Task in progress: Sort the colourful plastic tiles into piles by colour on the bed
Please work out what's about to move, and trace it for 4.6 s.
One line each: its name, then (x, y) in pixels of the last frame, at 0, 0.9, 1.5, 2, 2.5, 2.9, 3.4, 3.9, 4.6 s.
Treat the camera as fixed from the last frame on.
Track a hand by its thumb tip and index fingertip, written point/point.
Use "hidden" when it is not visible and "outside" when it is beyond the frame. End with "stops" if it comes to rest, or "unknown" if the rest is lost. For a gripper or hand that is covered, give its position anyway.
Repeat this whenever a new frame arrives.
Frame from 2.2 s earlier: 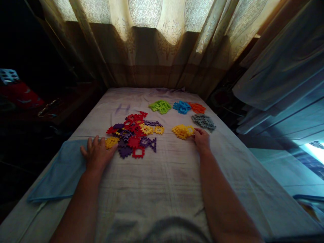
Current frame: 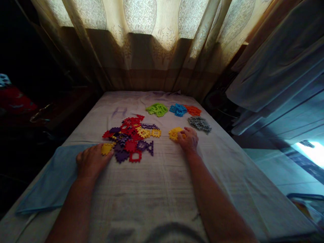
yellow perforated tile: (107, 148) (136, 148) (179, 131) hidden hidden hidden hidden hidden hidden
small yellow tile: hidden hidden hidden hidden (119, 145) (119, 145) (121, 142) (141, 147) (174, 129)
left hand: (112, 150)/(104, 147) (137, 155)/(132, 142) (124, 147)/(124, 142) (129, 152)/(129, 146) (113, 146)/(112, 141) (115, 145)/(113, 144) (120, 147)/(117, 146) (134, 149)/(136, 145) (140, 151)/(139, 142)
right hand: (179, 133)/(179, 134) (146, 147)/(141, 141) (185, 130)/(183, 131) (185, 132)/(184, 130) (182, 133)/(181, 129) (181, 133)/(180, 129) (185, 133)/(184, 129) (158, 137)/(154, 140) (176, 130)/(175, 129)

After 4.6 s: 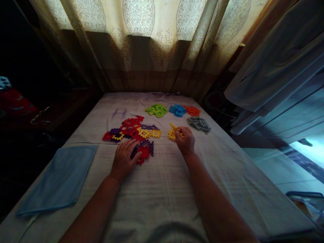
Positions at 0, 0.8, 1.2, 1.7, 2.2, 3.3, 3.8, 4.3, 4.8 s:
yellow open-centred tile: (118, 137) (118, 137) (120, 137) (130, 137) (150, 145) hidden hidden hidden hidden
yellow plastic tile: (143, 133) (143, 133) (143, 133) (143, 133) (143, 133) (143, 133) (143, 133) (147, 133) (164, 127)
left hand: (140, 152)/(139, 142) (132, 149)/(134, 147) (120, 142)/(119, 138) (129, 145)/(128, 142) (146, 153)/(148, 149) (127, 144)/(128, 139) (133, 137)/(130, 136) (144, 138)/(145, 131) (166, 129)/(160, 127)
right hand: (176, 130)/(174, 129) (194, 131)/(190, 130) (192, 132)/(189, 131) (189, 130)/(186, 128) (151, 144)/(150, 144) (194, 132)/(191, 130) stops

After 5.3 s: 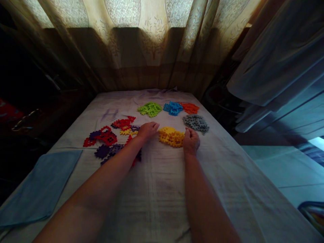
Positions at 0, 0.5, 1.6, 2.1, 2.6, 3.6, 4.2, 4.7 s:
yellow square tile: (146, 136) (147, 136) (159, 135) hidden hidden hidden hidden hidden
yellow plastic tile: (126, 132) (126, 132) (126, 132) (126, 132) (126, 132) (126, 132) (127, 131) (160, 132)
left hand: (158, 125)/(157, 128) (147, 141)/(145, 133) (156, 133)/(157, 132) (141, 140)/(135, 136) (140, 129)/(136, 133) (144, 130)/(145, 129) (129, 135)/(123, 130) (162, 138)/(159, 128)

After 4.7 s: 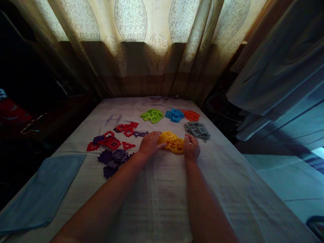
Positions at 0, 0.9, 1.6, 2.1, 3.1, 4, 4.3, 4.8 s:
pile of yellow tiles: (172, 142) (170, 137) (168, 127) stops
solid red tile: (130, 169) (130, 169) (130, 169) (130, 169) (123, 165) (157, 154) (154, 158) (154, 158)
red square frame tile: (124, 176) (124, 176) (124, 176) (124, 176) (116, 169) (120, 170) (123, 168) (160, 149)
left hand: (164, 144)/(161, 134) (147, 155)/(148, 145) (147, 154)/(149, 150) (132, 144)/(135, 143) (118, 172)/(117, 164) (117, 174)/(120, 170) (116, 166)/(120, 165) (112, 161)/(119, 161)
right hand: (187, 137)/(184, 135) (160, 139)/(169, 130) (162, 127)/(169, 120) (152, 143)/(152, 138) (126, 173)/(127, 165) (164, 150)/(165, 145) (138, 161)/(139, 155) (162, 149)/(163, 145)

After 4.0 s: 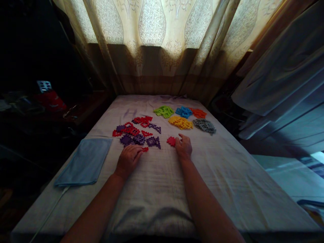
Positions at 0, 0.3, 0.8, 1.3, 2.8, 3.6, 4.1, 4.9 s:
red square frame tile: (144, 150) (147, 148) (175, 137) (173, 140) hidden hidden hidden hidden
red triangular tile: (146, 134) (146, 134) (146, 134) (146, 134) (171, 138) hidden hidden hidden
purple plastic tile: (153, 142) (153, 142) (153, 142) (153, 142) (153, 142) (153, 142) (153, 140) (145, 141)
left hand: (142, 152)/(143, 151) (143, 145)/(144, 146) (140, 141)/(142, 143) (120, 139)/(123, 141) (125, 137)/(127, 140) (137, 144)/(137, 141) (158, 150)/(158, 144) (124, 133)/(124, 131)
right hand: (178, 138)/(177, 135) (158, 144)/(158, 140) (177, 136)/(177, 134) (179, 138)/(179, 134) (174, 138)/(172, 137) (169, 135)/(168, 130) (162, 137)/(163, 133) (152, 132)/(150, 130)

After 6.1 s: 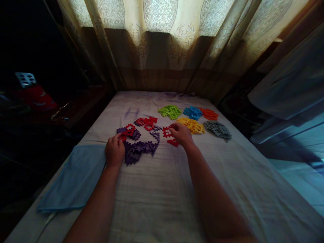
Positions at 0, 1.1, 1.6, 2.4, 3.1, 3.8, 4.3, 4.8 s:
red lattice tile: (168, 132) (176, 139) hidden hidden hidden hidden hidden hidden
red lattice tile: (122, 137) (121, 140) (121, 141) (121, 136) (155, 137) (179, 139) hidden hidden
left hand: (120, 140)/(121, 134) (122, 144)/(119, 142) (121, 142)/(118, 139) (115, 136)/(113, 134) (139, 142)/(138, 138) (129, 139)/(130, 137) (130, 137)/(131, 133) (134, 135)/(135, 134)
right hand: (170, 129)/(168, 128) (184, 132)/(181, 131) (180, 132)/(177, 131) (174, 132)/(171, 133) (160, 137)/(160, 139) (187, 136)/(184, 137) (192, 130)/(190, 135) (199, 129)/(195, 135)

